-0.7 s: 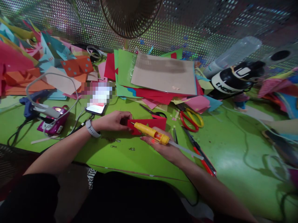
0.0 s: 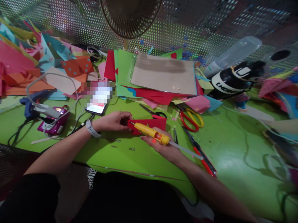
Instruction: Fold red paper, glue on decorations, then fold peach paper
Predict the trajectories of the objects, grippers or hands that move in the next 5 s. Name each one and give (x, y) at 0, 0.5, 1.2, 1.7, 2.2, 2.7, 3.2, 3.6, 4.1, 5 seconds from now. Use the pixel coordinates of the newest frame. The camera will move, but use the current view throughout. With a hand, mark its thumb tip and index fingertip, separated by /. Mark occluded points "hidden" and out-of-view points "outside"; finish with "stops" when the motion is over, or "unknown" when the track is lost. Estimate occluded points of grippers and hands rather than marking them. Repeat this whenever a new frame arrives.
red paper sunglasses: (146, 124) (146, 121) (146, 118) (146, 118) (145, 117) (145, 118) (144, 119) (145, 119) (145, 119) (147, 120)
yellow hot glue gun: (151, 133) (190, 125) (203, 126) (207, 129) stops
metal tweezers: (176, 138) (176, 138) (176, 138) (201, 145) (221, 137) (226, 135) (202, 122) (208, 115) (203, 116) (221, 126)
left hand: (132, 131)/(130, 127) (131, 128)/(129, 122) (133, 123)/(131, 118) (130, 123)/(129, 118) (130, 122)/(130, 117) (130, 121)/(129, 117) (129, 121)/(128, 119) (130, 121)/(130, 119) (129, 121)/(129, 119) (131, 124)/(132, 121)
right hand: (142, 138)/(151, 141) (179, 129)/(188, 125) (205, 136)/(205, 133) (186, 139)/(186, 136) (202, 137)/(196, 134) (191, 129)/(187, 126) (182, 122)/(177, 114) (184, 116)/(180, 112) (182, 115)/(178, 114) (189, 122)/(184, 118)

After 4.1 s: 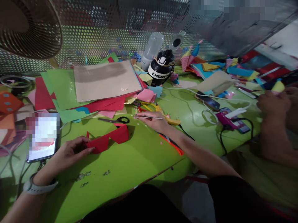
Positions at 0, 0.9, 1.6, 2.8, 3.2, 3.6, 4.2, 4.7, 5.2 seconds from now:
red paper sunglasses: (109, 138) (110, 139) (112, 144) (112, 142) (112, 142) (112, 142) (111, 144) (111, 144) (109, 145)
metal tweezers: (149, 117) (158, 125) (127, 184) (120, 185) (121, 184) (120, 184) (127, 171) (123, 169) (133, 163)
tiny pale paper square: (134, 116) (132, 121) (94, 159) (97, 152) (97, 152) (97, 154) (95, 154) (95, 155) (92, 155)
left hand: (92, 150)/(93, 146) (94, 154)/(95, 149) (97, 162)/(97, 156) (97, 162)/(97, 155) (97, 162)/(97, 155) (97, 162)/(98, 156) (94, 155)/(97, 156) (95, 158)/(97, 157) (94, 156)/(93, 157)
right hand: (139, 118)/(136, 118) (143, 125)/(138, 123) (110, 177)/(101, 179) (102, 174)/(98, 171) (103, 173)/(98, 171) (102, 174)/(97, 172) (109, 165)/(99, 164) (106, 169)/(99, 169) (111, 160)/(106, 161)

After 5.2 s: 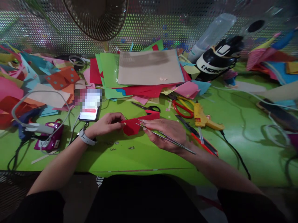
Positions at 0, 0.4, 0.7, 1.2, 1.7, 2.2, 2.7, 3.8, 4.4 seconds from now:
red paper sunglasses: (141, 121) (140, 119) (140, 118) (138, 115) (138, 115) (139, 115) (139, 114) (141, 116) (141, 119)
yellow hot glue gun: (201, 117) (201, 117) (201, 117) (201, 117) (201, 117) (201, 117) (199, 113) (205, 114) (147, 138)
metal tweezers: (165, 138) (180, 137) (193, 135) (166, 153) (163, 151) (156, 153) stops
tiny pale paper square: (125, 124) (123, 122) (122, 120) (120, 118) (120, 117) (121, 117) (121, 115) (123, 118) (124, 121)
left hand: (127, 125)/(124, 126) (125, 122)/(123, 124) (124, 122)/(122, 122) (122, 119)/(120, 119) (121, 120)/(121, 119) (121, 123)/(120, 116) (122, 121)/(121, 115) (123, 125)/(123, 120) (124, 128)/(124, 123)
right hand: (145, 129)/(143, 127) (152, 126)/(151, 123) (160, 122)/(160, 118) (154, 146)/(151, 144) (154, 144)/(146, 142) (175, 131)/(162, 125) (203, 122)/(199, 107) (198, 123)/(192, 121) (142, 145)/(152, 144)

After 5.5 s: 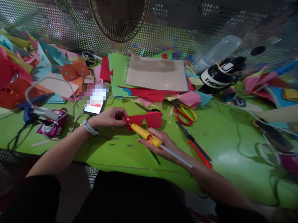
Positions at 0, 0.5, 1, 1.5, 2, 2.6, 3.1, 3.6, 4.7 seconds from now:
red paper sunglasses: (144, 118) (144, 119) (143, 118) (143, 119) (144, 117) (144, 114) stops
yellow hot glue gun: (147, 136) (147, 136) (147, 136) (146, 136) (176, 127) (203, 120) (201, 124) stops
metal tweezers: (154, 155) (154, 155) (154, 155) (154, 155) (154, 155) (154, 155) (154, 155) (154, 155) (185, 133)
tiny pale paper square: (128, 120) (127, 119) (128, 120) (128, 120) (127, 117) (127, 112) stops
left hand: (127, 125)/(127, 121) (126, 125)/(127, 121) (127, 125)/(127, 122) (127, 125)/(127, 122) (127, 124)/(126, 119) (127, 119)/(126, 115) stops
right hand: (140, 141)/(151, 142) (141, 141)/(151, 142) (141, 141)/(152, 142) (141, 141)/(150, 142) (174, 130)/(175, 128) (199, 126)/(201, 120) (207, 131)/(201, 123) (173, 152)/(175, 146) (174, 130)/(174, 133)

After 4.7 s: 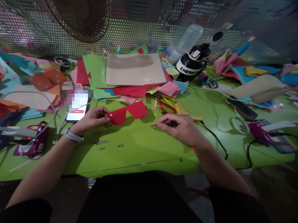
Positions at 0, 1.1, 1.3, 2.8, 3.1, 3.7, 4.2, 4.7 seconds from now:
metal tweezers: (164, 126) (172, 123) (184, 120) hidden (179, 119) (177, 118) stops
right hand: (156, 125)/(157, 127) (160, 123)/(156, 119) (171, 119)/(167, 115) unknown

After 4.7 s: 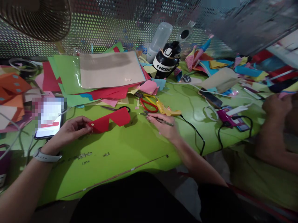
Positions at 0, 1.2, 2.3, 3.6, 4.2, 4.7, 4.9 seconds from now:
red paper sunglasses: (109, 119) (108, 130) (108, 131) (110, 130) (109, 130) stops
metal tweezers: (158, 120) (123, 150) (126, 139) (126, 139) (130, 136) (123, 141) (124, 140)
tiny pale paper square: (92, 125) hidden hidden hidden (94, 137) (92, 141) (92, 139)
tiny pale paper square: (140, 113) (96, 136) (98, 133) (98, 131) (100, 135) (95, 145) (96, 146)
left hand: (93, 129)/(92, 126) (97, 138)/(99, 137) (97, 134)/(98, 134) (99, 133)/(101, 133) (92, 147)/(94, 141) stops
right hand: (149, 118)/(147, 115) (116, 149)/(104, 149) (117, 141)/(112, 137) (116, 140)/(113, 136) (118, 137)/(122, 132) (113, 144)/(119, 138) (113, 144)/(119, 138)

